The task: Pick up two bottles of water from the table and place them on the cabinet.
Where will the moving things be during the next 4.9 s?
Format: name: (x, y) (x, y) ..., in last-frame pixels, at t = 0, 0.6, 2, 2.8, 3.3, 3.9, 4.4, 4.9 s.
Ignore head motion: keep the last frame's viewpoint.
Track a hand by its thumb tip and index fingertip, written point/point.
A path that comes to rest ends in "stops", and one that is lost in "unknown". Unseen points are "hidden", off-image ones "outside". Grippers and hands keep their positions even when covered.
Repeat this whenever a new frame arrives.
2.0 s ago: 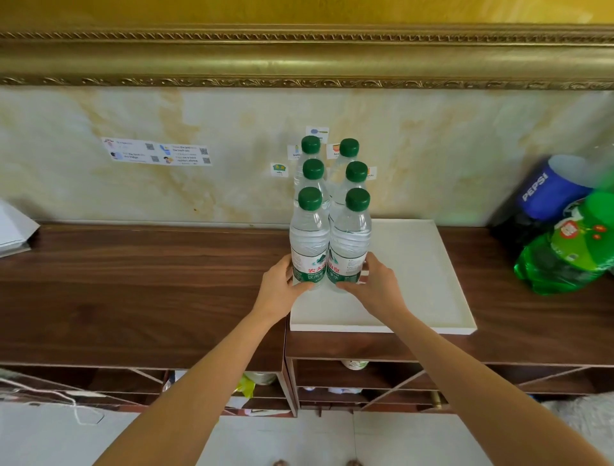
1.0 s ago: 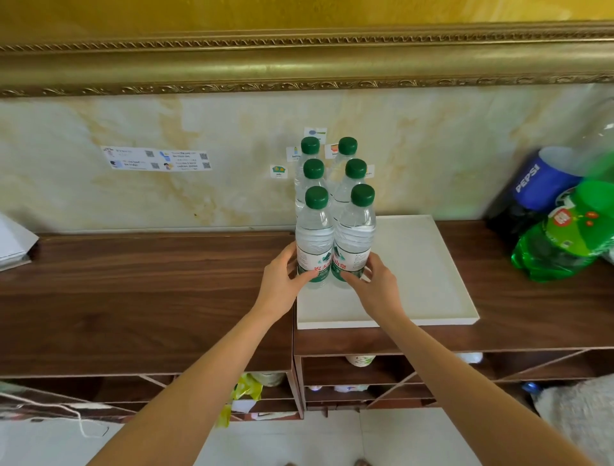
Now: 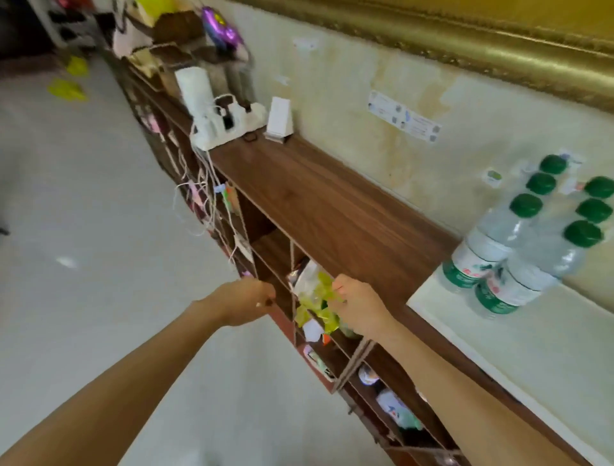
left hand: (271, 304)/(274, 295) outside outside outside outside outside outside outside
right hand: (328, 298)/(333, 295) outside outside outside outside outside outside outside

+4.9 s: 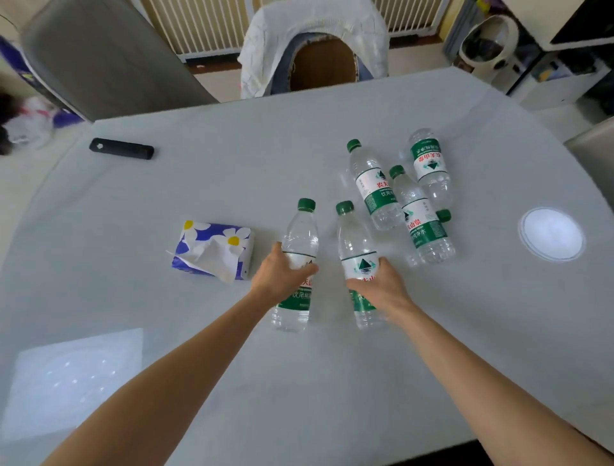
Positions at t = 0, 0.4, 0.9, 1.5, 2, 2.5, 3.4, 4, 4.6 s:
green-capped water bottle: (297, 266) (188, 297) outside hidden hidden hidden hidden hidden hidden
green-capped water bottle: (360, 264) (261, 269) outside hidden hidden hidden hidden hidden hidden
left hand: (317, 265)/(291, 252) (209, 294)/(188, 277) outside unknown
right hand: (347, 286)/(363, 271) (243, 299)/(253, 269) outside unknown

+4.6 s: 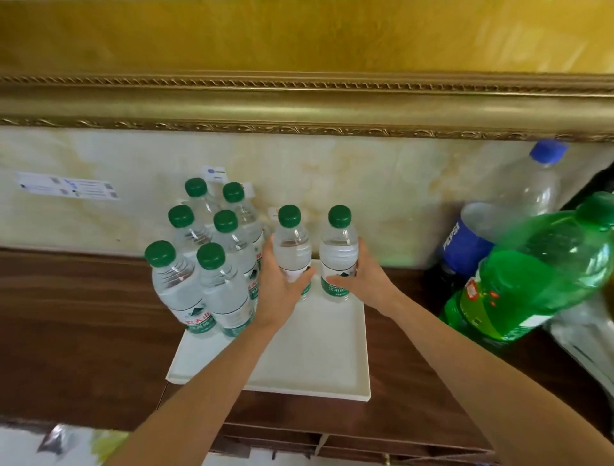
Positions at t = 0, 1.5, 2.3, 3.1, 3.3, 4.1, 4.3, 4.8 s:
green-capped water bottle: (292, 252) (279, 243) (274, 238) (270, 239) (271, 239) (281, 242) (281, 242) hidden
green-capped water bottle: (339, 253) (329, 251) (320, 247) (311, 236) (311, 237) (319, 249) (319, 249) hidden
left hand: (318, 268)/(281, 231) (278, 228)/(284, 199) (255, 201)/(264, 189) (258, 209)/(266, 179) (259, 211)/(266, 181) (256, 216)/(257, 198) (229, 313)/(235, 288) outside
right hand: (327, 279)/(340, 246) (316, 260)/(331, 231) (313, 273)/(329, 250) (302, 261)/(322, 238) (303, 261)/(323, 240) (337, 262)/(333, 249) (304, 304)/(298, 291) outside

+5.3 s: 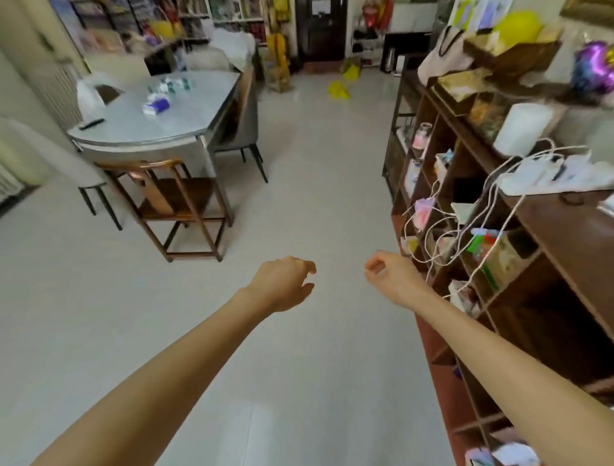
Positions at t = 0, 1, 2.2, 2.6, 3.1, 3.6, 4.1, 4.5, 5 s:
green-capped water bottle: hidden (164, 91) (164, 91) (164, 91) (164, 91) (164, 91) (171, 99) (177, 102) (189, 83)
green-capped water bottle: hidden (180, 87) (180, 87) (180, 87) (180, 87) (179, 87) (182, 90) (187, 94) (200, 79)
left hand: (313, 280)/(315, 266) (248, 109)/(248, 108) (216, 63)/(215, 65) (199, 68)/(196, 71) (177, 82)/(171, 79) (168, 81)/(155, 84) (175, 92)/(161, 90) (179, 94)/(166, 92) (192, 71)/(185, 74)
right hand: (368, 272)/(366, 270) (274, 102)/(275, 102) (230, 53)/(229, 54) (206, 57)/(205, 58) (185, 74)/(183, 71) (183, 84)/(183, 80) (188, 87)/(187, 83) (189, 91)/(190, 89) (205, 74)/(201, 74)

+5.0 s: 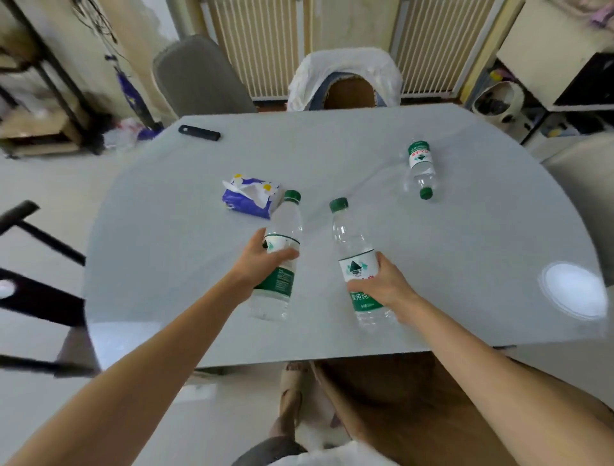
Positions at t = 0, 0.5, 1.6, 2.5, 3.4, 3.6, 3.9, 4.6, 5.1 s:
green-capped water bottle: (280, 256) outside hidden hidden hidden hidden hidden hidden hidden
green-capped water bottle: (358, 264) (81, 352) hidden hidden hidden hidden hidden hidden hidden
left hand: (296, 253)/(283, 236) outside unknown
right hand: (347, 286)/(356, 265) (25, 397)/(57, 354) unknown

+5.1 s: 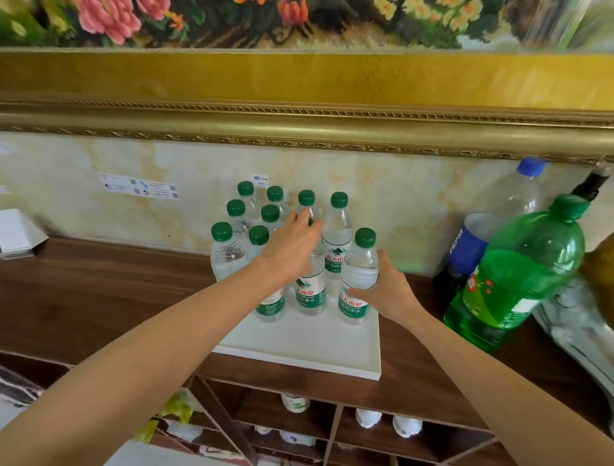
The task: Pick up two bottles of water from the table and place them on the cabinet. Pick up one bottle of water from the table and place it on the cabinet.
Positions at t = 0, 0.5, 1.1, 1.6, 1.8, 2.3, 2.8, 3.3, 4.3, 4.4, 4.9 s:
green-capped water bottle: (310, 272) (307, 260) (305, 259) (305, 256) (305, 257) (304, 257) (317, 261) hidden hidden hidden hidden
green-capped water bottle: (358, 277) (356, 274) (338, 266) (336, 257) (337, 257) (342, 257) (342, 257) hidden hidden hidden hidden
left hand: (309, 266)/(316, 222) (304, 247)/(313, 210) (311, 234)/(318, 208) (307, 228)/(314, 206) (307, 228)/(314, 205) (305, 220)/(307, 195) (184, 448)/(178, 430) unknown
right hand: (345, 292)/(363, 261) (345, 287)/(362, 257) (331, 294)/(346, 279) (330, 285)/(340, 268) (331, 286)/(342, 269) (339, 286)/(347, 285) (246, 387)/(245, 380) unknown

